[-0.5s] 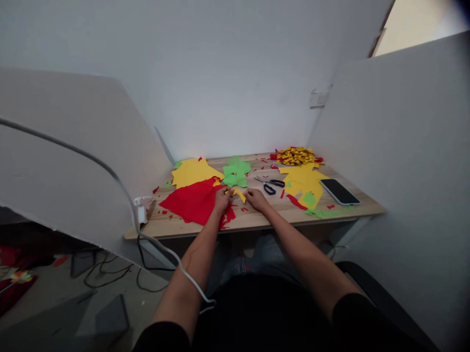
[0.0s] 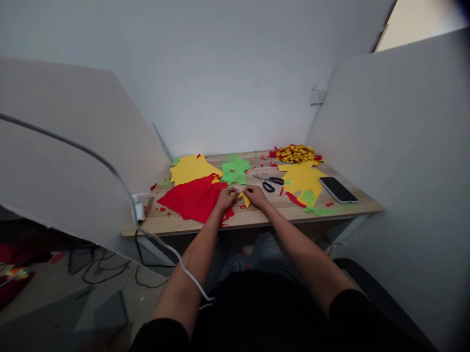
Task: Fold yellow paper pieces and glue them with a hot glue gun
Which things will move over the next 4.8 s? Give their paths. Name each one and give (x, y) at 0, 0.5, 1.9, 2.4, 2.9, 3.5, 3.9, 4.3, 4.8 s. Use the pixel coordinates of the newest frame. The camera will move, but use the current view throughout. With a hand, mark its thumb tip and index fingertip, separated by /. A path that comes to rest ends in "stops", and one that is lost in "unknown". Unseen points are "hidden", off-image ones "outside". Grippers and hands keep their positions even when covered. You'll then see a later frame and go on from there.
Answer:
small folded yellow paper piece: (243, 197) hidden (238, 192) (240, 194) (242, 197) (242, 197) (242, 196) (239, 192) (237, 189)

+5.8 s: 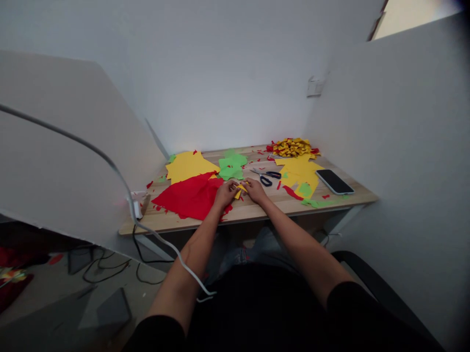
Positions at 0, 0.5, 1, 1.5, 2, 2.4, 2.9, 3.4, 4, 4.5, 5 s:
small folded yellow paper piece: (240, 189) (239, 189) (238, 192) (241, 194) (240, 194) (240, 193) (237, 191) (232, 184) (236, 186) (235, 182) (239, 183)
left hand: (239, 189)/(238, 186) (240, 186)/(239, 187) (240, 188)/(239, 185) (239, 187)/(238, 184) (239, 187)/(238, 185) (238, 186)/(237, 183) (235, 184)/(234, 181) (230, 181)/(228, 179) (233, 181)/(233, 182) (235, 185)/(234, 180) (236, 185)/(235, 186)

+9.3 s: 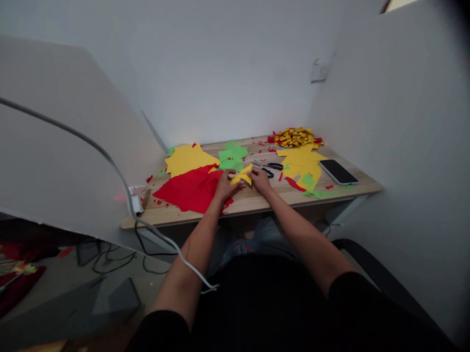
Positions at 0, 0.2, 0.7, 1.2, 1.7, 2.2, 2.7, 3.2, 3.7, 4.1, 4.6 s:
small folded yellow paper piece: (243, 176) (245, 177) (246, 176) (252, 175) (249, 182) (248, 187) (249, 184) (248, 185) (252, 190) stops
left hand: (240, 182)/(235, 174) (237, 176)/(234, 169) (240, 175)/(238, 169) (248, 176)/(246, 170) (248, 185)/(246, 180) (248, 184)/(244, 184) (251, 186)/(248, 180) (249, 186)/(246, 183) (253, 190)/(251, 185) (254, 187)/(252, 185) (253, 186)/(252, 187)
right hand: (245, 170)/(244, 170) (246, 170)/(245, 171) (246, 169)/(245, 172) (258, 177)/(258, 173) (252, 186)/(252, 173) (253, 186)/(250, 179) (252, 186)/(254, 180) (253, 189)/(250, 182) (261, 187)/(255, 189) (260, 190)/(254, 187) (260, 190)/(259, 190)

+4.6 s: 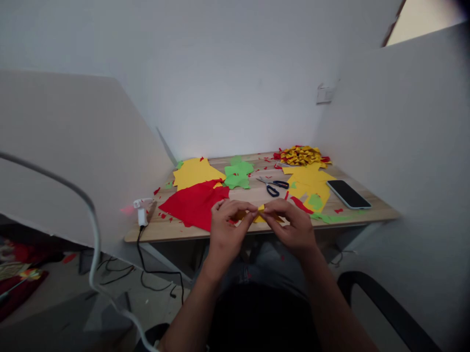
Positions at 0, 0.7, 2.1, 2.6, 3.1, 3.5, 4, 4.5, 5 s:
small folded yellow paper piece: (259, 212) (257, 217) (258, 216) (255, 210) (256, 215) (254, 220) (251, 220) (248, 228) (254, 220)
left hand: (257, 211)/(257, 211) (256, 214)/(258, 214) (262, 230)/(255, 220) (257, 219)/(253, 211) (253, 219)/(256, 215) (250, 218)/(252, 216) (243, 218)/(245, 220) (246, 221)/(246, 224) (250, 225)/(250, 226)
right hand: (265, 214)/(264, 215) (263, 218)/(259, 221) (263, 222)/(259, 219) (261, 220)/(264, 223) (261, 220)/(258, 225) (260, 220)/(253, 224) (258, 223)/(252, 227) (258, 223)/(254, 219) (259, 223)/(256, 215)

